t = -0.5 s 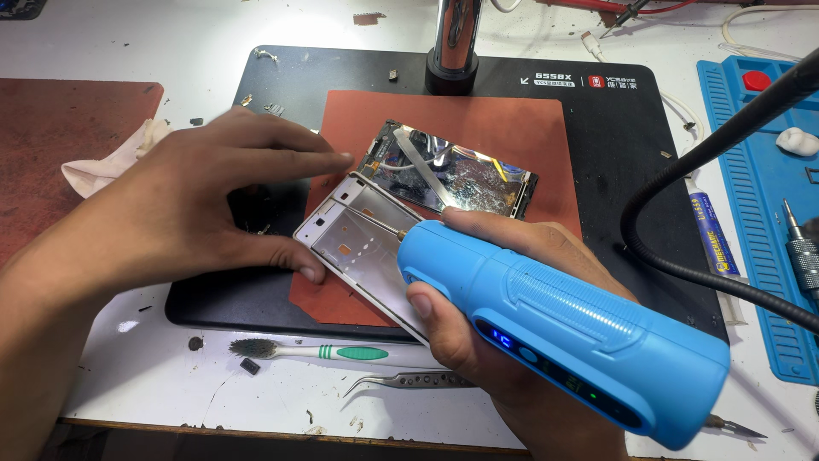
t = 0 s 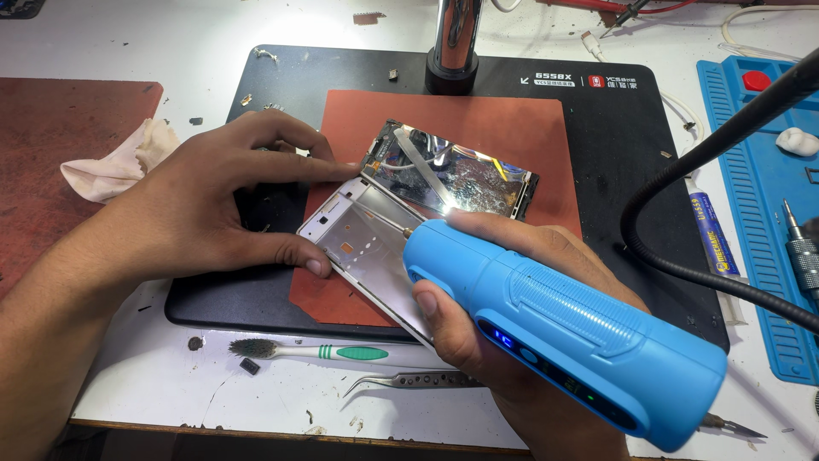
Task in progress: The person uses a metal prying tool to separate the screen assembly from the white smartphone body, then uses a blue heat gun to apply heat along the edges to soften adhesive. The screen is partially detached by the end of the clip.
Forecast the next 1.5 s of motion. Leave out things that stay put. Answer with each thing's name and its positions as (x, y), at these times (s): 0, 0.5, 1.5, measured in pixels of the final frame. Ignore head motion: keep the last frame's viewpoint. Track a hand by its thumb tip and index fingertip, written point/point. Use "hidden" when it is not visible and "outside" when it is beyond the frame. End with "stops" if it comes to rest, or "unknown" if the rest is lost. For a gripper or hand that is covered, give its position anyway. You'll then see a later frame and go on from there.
blue handheld rotary tool: (563, 329) (561, 330) (548, 342)
right hand: (420, 285)/(463, 224) (419, 285)/(463, 223) (409, 313)/(449, 230)

